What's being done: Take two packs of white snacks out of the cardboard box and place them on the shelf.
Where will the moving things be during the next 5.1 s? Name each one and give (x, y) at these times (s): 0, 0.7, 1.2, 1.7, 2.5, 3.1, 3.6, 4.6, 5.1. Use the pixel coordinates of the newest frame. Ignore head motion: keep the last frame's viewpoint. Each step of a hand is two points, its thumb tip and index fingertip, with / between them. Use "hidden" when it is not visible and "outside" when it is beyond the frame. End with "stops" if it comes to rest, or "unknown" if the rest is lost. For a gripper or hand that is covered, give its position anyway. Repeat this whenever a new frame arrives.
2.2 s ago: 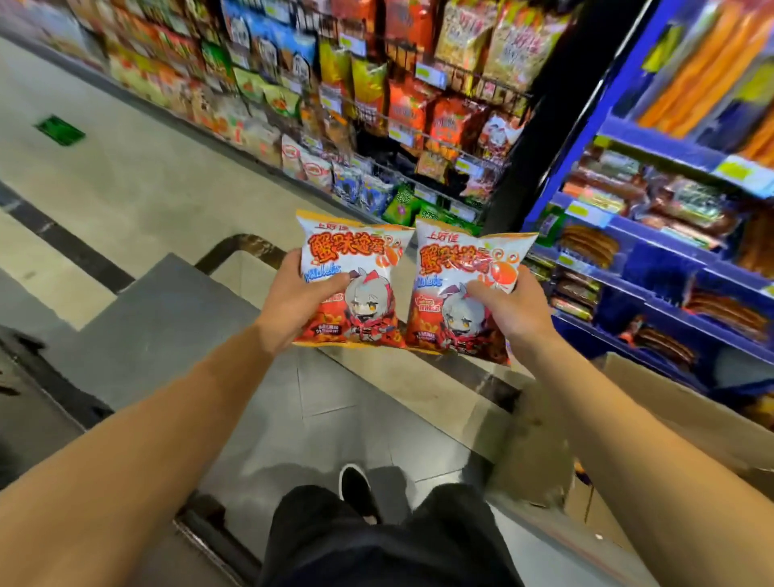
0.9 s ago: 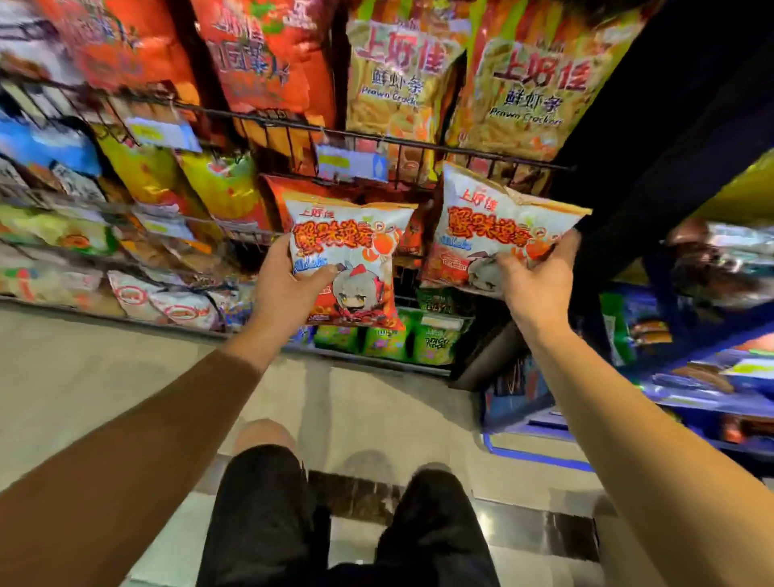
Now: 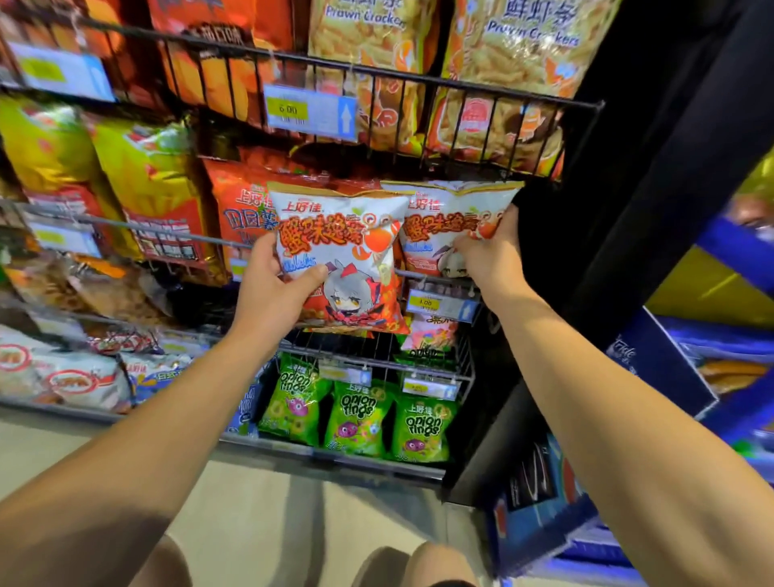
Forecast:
white crab-flavor snack bag: (450, 228) (462, 256) (457, 236) (443, 232) (484, 200) hidden hidden hidden hidden
white crab-flavor snack bag: (339, 257) (349, 265) (346, 265) (348, 266) (419, 248) (453, 233) (458, 234) (455, 244) (451, 243)
left hand: (322, 268)/(300, 238) (333, 271)/(309, 244) (333, 269)/(307, 239) (328, 274)/(307, 242) (401, 268)/(365, 218) (381, 309)/(376, 253) (375, 318)/(376, 250) stops
right hand: (466, 234)/(497, 199) (469, 255)/(547, 215) (471, 253)/(464, 220) (466, 236)/(440, 188) (416, 239)/(466, 219) (460, 234)/(488, 209) (459, 228)/(478, 222) (452, 260)/(439, 202) (440, 269)/(440, 201)

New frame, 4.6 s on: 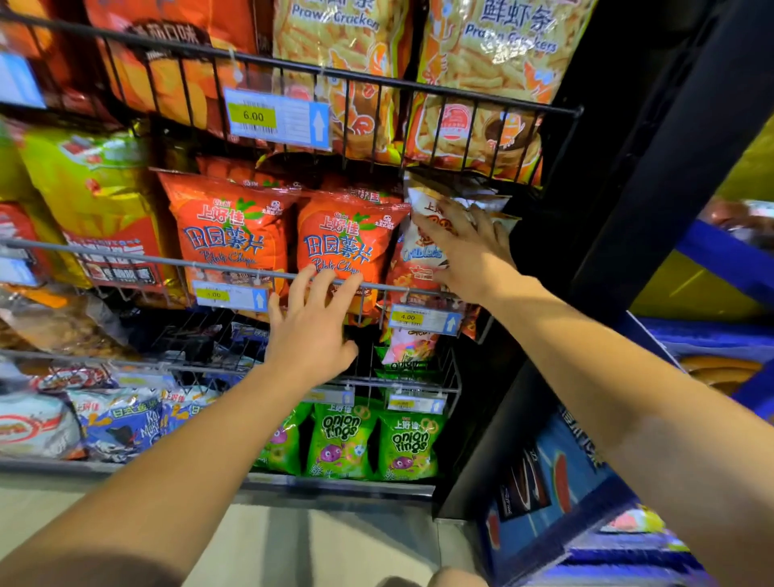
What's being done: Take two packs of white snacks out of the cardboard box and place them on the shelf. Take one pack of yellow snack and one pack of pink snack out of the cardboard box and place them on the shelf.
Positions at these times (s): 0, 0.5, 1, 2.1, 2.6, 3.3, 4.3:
white crab-flavor snack bag: (438, 254) (434, 253) (457, 249) stops
left hand: (353, 339)/(354, 269) (356, 341)/(353, 267) (388, 241)/(366, 140) unknown
right hand: (435, 270)/(419, 211) (423, 281)/(420, 210) (492, 303)/(470, 180) unknown

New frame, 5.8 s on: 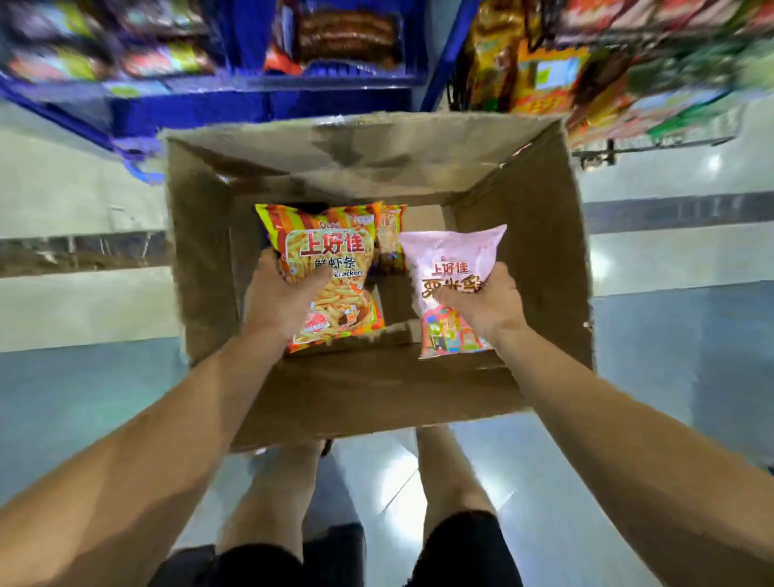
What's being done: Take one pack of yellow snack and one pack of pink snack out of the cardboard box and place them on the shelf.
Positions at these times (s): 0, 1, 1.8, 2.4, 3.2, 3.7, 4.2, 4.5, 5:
pink corn snack bag: (453, 290) outside hidden hidden outside outside outside outside outside
yellow prawn cracker bag: (327, 274) outside hidden hidden outside outside outside outside outside
right hand: (427, 288)/(465, 276) outside unknown

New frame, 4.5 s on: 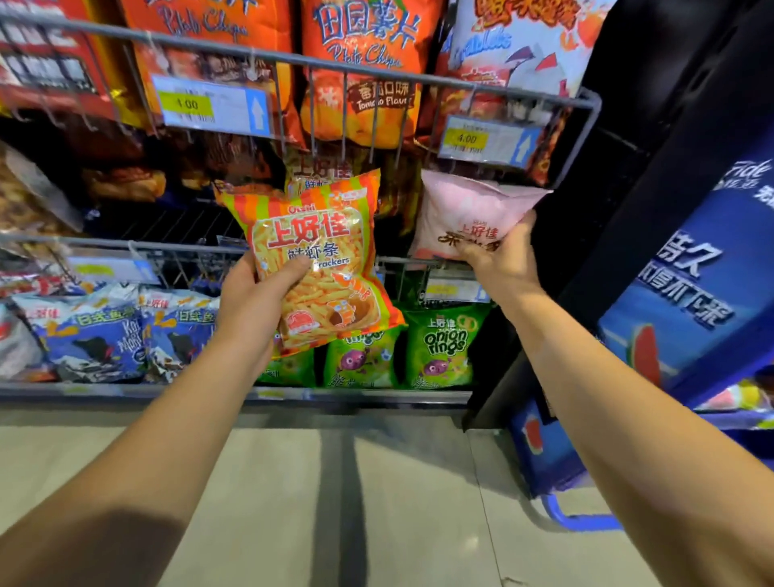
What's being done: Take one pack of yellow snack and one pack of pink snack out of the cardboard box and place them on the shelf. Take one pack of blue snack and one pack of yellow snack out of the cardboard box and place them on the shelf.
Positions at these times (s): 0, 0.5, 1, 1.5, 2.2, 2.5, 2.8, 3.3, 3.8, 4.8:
yellow prawn cracker bag: (317, 263) (329, 252) (331, 252) (322, 238) (337, 212) (320, 211) (327, 211) (329, 211) (334, 158) (334, 158)
left hand: (305, 256)/(297, 244) (314, 245)/(304, 237) (321, 247)/(311, 238) (312, 245)/(298, 224) (323, 234)/(304, 190) (313, 219)/(263, 185) (317, 214)/(270, 177) (310, 226)/(293, 173) (329, 220)/(314, 165) unknown
right hand: (462, 244)/(512, 208) (463, 231)/(530, 187) (439, 237)/(454, 204) (430, 257)/(447, 226) (381, 306)/(399, 250) (378, 303)/(398, 251) (378, 302)/(399, 251) (377, 303)/(397, 249) (427, 345)/(438, 252) unknown

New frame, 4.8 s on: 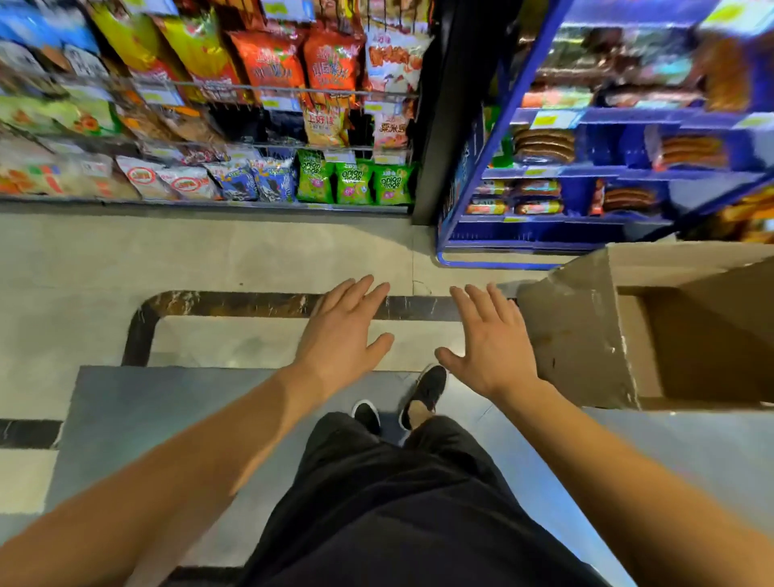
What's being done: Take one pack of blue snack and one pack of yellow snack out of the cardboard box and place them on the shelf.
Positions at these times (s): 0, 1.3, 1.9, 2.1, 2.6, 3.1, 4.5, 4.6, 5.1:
yellow prawn cracker bag: hidden (620, 314) (620, 314) (620, 314) (609, 312) (665, 322) outside (743, 334) (477, 275)
blue potato chip bag: hidden (596, 318) (596, 318) (596, 318) (587, 317) (617, 324) (743, 482) (679, 499) (335, 426)
left hand: (391, 330)/(383, 277) outside (686, 337)/(657, 315) (636, 332)/(611, 315) (590, 312)/(571, 309) (627, 318)/(599, 315) (750, 472)/(662, 472) (688, 490)/(591, 489) (317, 419)/(249, 400)
right hand: (435, 341)/(456, 280) outside (743, 331)/(743, 307) (674, 333)/(674, 314) (607, 312)/(614, 311) (666, 322)/(676, 321) outside outside/(749, 294) (498, 268)/(502, 239)

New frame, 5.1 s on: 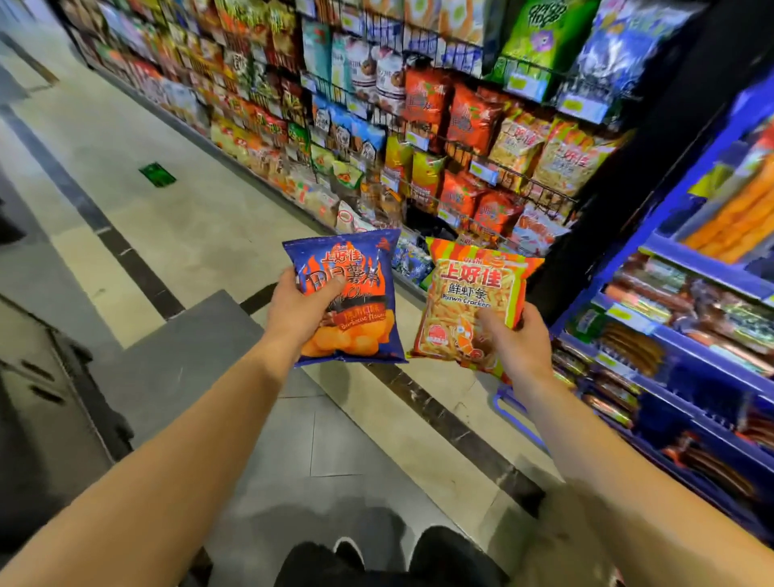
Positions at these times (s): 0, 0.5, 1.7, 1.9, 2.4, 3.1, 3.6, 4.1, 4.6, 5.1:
yellow prawn cracker bag: (470, 306) (458, 253) (453, 263) (456, 266) (465, 251) (469, 252) (452, 252) (462, 253) (454, 250) (454, 250)
blue potato chip bag: (346, 297) (380, 222) (417, 245) (421, 245) (422, 235) (424, 238) (422, 237) (421, 237) (421, 238) (412, 234)
left hand: (345, 273)/(322, 268) (380, 211)/(367, 204) (418, 241)/(415, 235) (422, 242)/(418, 234) (423, 234)/(418, 223) (423, 237)/(418, 226) (422, 237)/(416, 225) (421, 236)/(415, 225) (420, 237)/(415, 226) (412, 233)/(407, 223)
right hand: (482, 304)/(498, 299) (466, 256)/(477, 257) (453, 269)/(462, 271) (457, 271)/(466, 272) (463, 262)/(473, 259) (467, 258)/(482, 254) (449, 260)/(459, 247) (451, 257)/(467, 243) (452, 253)/(458, 240) (443, 253)/(454, 239)

